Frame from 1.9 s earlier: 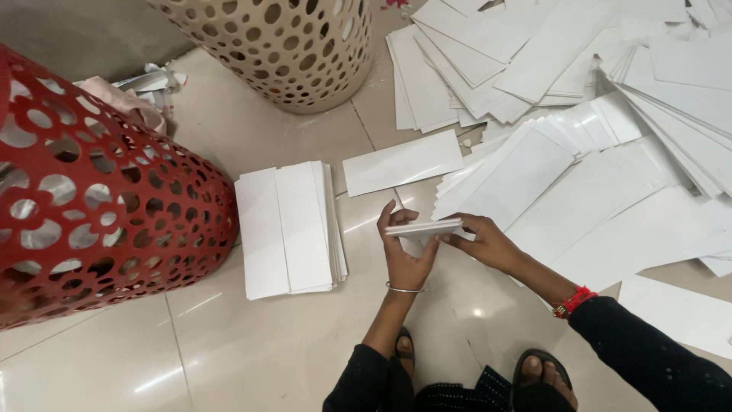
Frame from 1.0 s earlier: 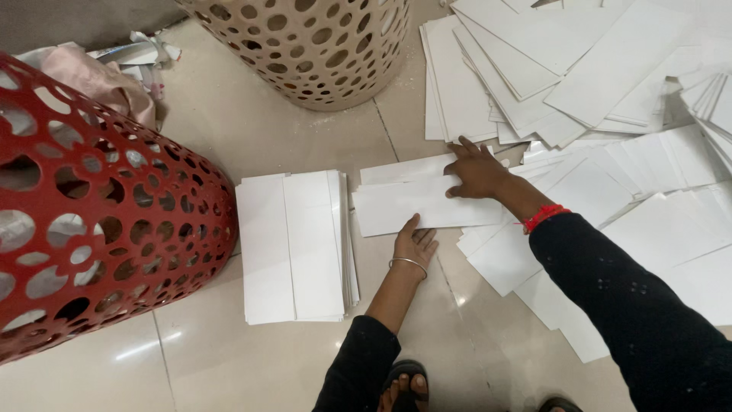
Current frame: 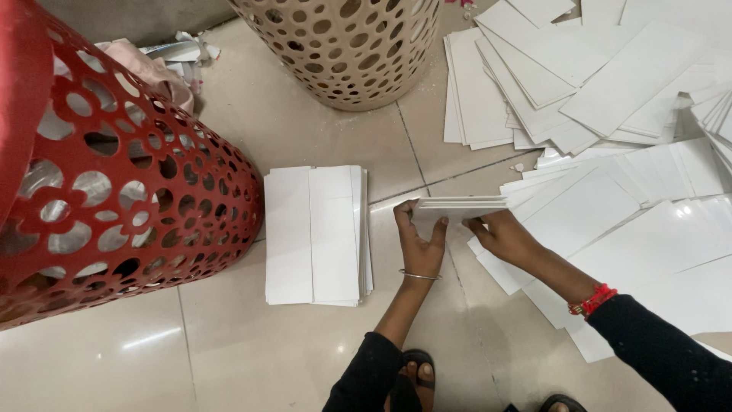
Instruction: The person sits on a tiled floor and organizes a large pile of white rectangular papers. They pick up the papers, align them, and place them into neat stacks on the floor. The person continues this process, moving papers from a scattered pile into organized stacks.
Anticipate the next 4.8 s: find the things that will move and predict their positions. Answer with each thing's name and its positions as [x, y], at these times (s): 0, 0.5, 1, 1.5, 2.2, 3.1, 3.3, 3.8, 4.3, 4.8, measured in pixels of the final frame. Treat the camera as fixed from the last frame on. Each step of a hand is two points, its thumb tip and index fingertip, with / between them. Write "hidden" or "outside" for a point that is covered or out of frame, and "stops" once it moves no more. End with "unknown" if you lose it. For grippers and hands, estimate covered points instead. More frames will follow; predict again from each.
white paper bundle: [457, 211] [435, 208] [415, 230] [398, 233] [391, 225] stops
thin white paper stack: [457, 205] [435, 206] [411, 231] [394, 235] hidden hidden hidden hidden hidden hidden
white paper bundle: hidden hidden hidden hidden [650, 270] [648, 278] [657, 298] [674, 322] [670, 336] [672, 331]
left hand: [446, 219]/[419, 202] [435, 232]/[397, 202] [407, 243]/[391, 215] [352, 244]/[367, 206] [512, 264]/[498, 227] [613, 299]/[580, 246] [639, 335]/[631, 274] [649, 350]/[651, 282] [658, 348]/[647, 283] [649, 368]/[653, 296]
right hand: [468, 223]/[464, 215] [451, 239]/[458, 236] [427, 243]/[426, 238] [420, 255]/[427, 242] [553, 313]/[549, 300] [651, 351]/[639, 340] [642, 339]/[634, 345] [660, 344]/[645, 353] [660, 353]/[649, 360] [658, 353]/[655, 356]

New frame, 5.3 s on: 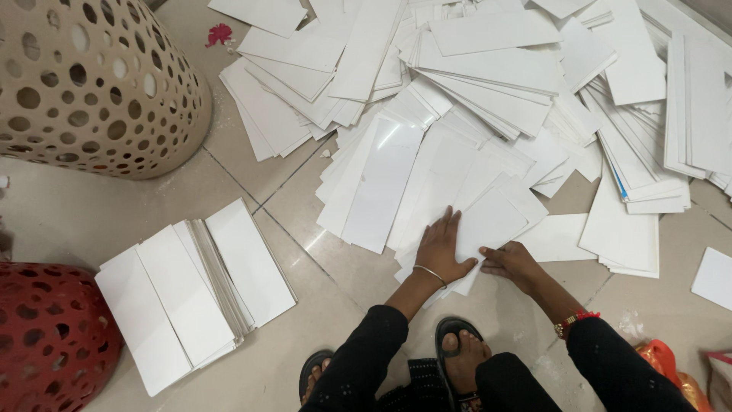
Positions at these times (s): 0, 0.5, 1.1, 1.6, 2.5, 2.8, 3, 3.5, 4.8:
white paper bundle: [480, 233] [449, 210] [338, 279] [318, 284] [258, 261] [256, 259] [252, 262] [238, 264] [238, 264]
left hand: [476, 263]/[456, 211] [443, 232]/[415, 213] [355, 288]/[269, 271] [351, 283]/[257, 287] [227, 313]/[185, 288] [220, 315]/[188, 287] [220, 315]/[189, 287] [221, 308]/[178, 289] [458, 225]/[418, 179]
right hand: [482, 249]/[483, 255] [437, 247]/[432, 239] [334, 286]/[331, 276] [323, 291]/[319, 279] [275, 301]/[283, 291] [275, 273]/[280, 250] [267, 273]/[261, 242] [321, 287]/[314, 272] [472, 245]/[466, 245]

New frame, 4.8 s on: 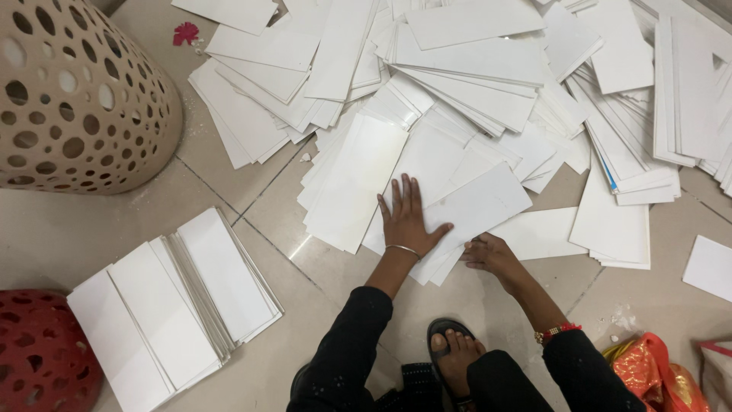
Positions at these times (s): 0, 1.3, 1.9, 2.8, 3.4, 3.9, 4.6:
white paper bundle: [460, 214] [465, 230] [419, 216] [293, 286] [305, 285] outside outside
left hand: [453, 222]/[410, 177] [453, 218]/[411, 177] [389, 202]/[369, 192] [296, 307]/[237, 287] [292, 321]/[229, 294] outside outside
right hand: [469, 241]/[463, 241] [475, 240]/[479, 232] [435, 229]/[448, 210] [299, 302]/[294, 284] [314, 294]/[307, 269] [10, 342]/[52, 271] outside

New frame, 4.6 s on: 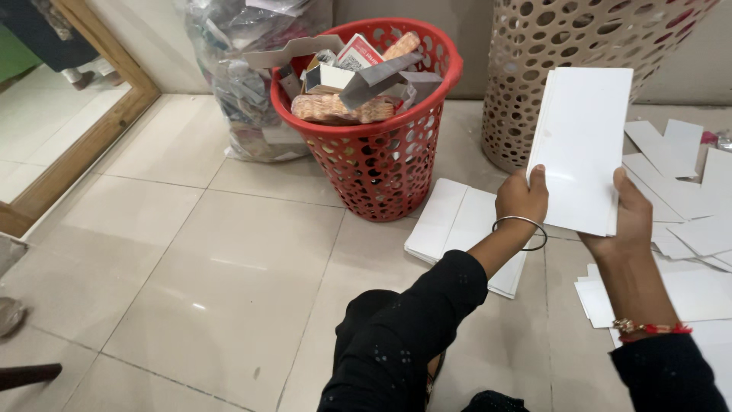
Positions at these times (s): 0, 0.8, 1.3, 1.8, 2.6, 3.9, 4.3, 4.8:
white paper bundle: [580, 151] [522, 272] [531, 278] [526, 265] [507, 268] [519, 259] [527, 254] [527, 254]
left hand: [542, 165]/[537, 184] [503, 278]/[495, 281] [516, 293]/[498, 279] [506, 292]/[492, 281] [487, 281]/[488, 282] [507, 282]/[508, 284] [499, 284]/[490, 286] [631, 317]/[633, 312]
right hand: [616, 171]/[588, 156] [537, 305]/[534, 297] [541, 308]/[539, 301] [538, 300]/[539, 288] [523, 285]/[528, 278] [523, 304]/[527, 295] [547, 322]/[545, 313] [652, 349]/[648, 334]

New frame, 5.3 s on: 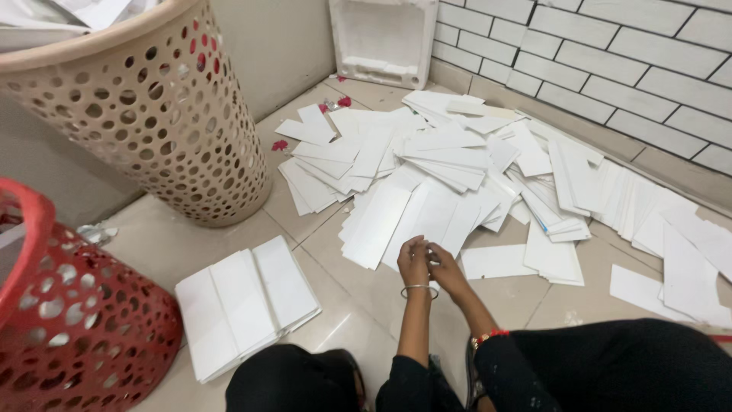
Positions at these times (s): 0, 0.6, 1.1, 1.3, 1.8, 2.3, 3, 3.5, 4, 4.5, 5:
white paper bundle: hidden [444, 227] [447, 234] [455, 241] [462, 248] [473, 260] [463, 268] [441, 232] [375, 273] [374, 281] [358, 289]
left hand: [421, 246]/[422, 241] [439, 231]/[415, 220] [463, 242]/[428, 223] [463, 233]/[436, 218] [467, 245]/[432, 225] [460, 251]/[438, 227] [459, 251]/[445, 244] [444, 241]/[430, 238] [397, 255]/[337, 251] [403, 271]/[332, 277] [378, 284]/[325, 275]
right hand: [425, 263]/[420, 249] [463, 264]/[477, 260] [463, 262]/[471, 263] [466, 262]/[468, 261] [469, 271]/[465, 270] [482, 275]/[484, 273] [473, 283]/[473, 275] [443, 262]/[441, 254] [387, 278]/[389, 280] [380, 287]/[380, 287] [367, 299]/[364, 299]

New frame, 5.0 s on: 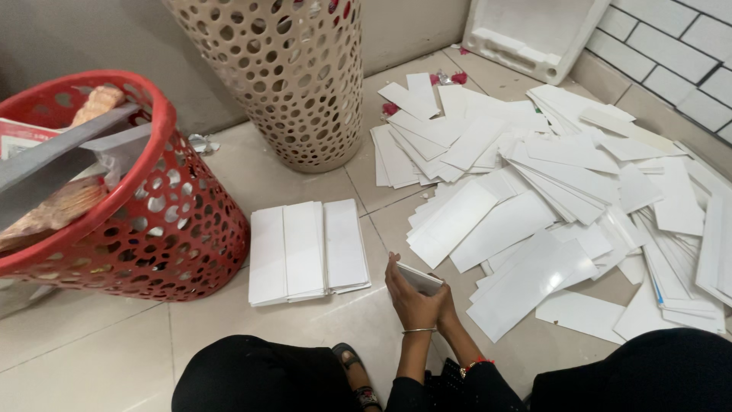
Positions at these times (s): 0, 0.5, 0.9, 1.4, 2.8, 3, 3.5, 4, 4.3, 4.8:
white paper bundle: [419, 279] [399, 284] [361, 278] [342, 254] [346, 238] stops
white paper bundle: [530, 283] [530, 283] [530, 283] [530, 283] [530, 283] [530, 283] [548, 299] [566, 300] [566, 297] [552, 306]
left hand: [444, 284]/[394, 255] [419, 290]/[367, 266] [366, 254]/[314, 257] [339, 273]/[324, 277] [529, 277]/[525, 272] [513, 280]/[505, 271] [546, 271]/[521, 242] [564, 285]/[536, 247] [568, 302]/[545, 260] [550, 305]/[525, 268]
right hand: [421, 291]/[418, 289] [407, 298]/[402, 296] [400, 308]/[395, 299] [363, 285]/[361, 286] [539, 317]/[541, 313] [537, 310]/[539, 310] [559, 311]/[554, 306] [567, 308]/[562, 305] [566, 309]/[559, 307] [548, 313]/[547, 315]

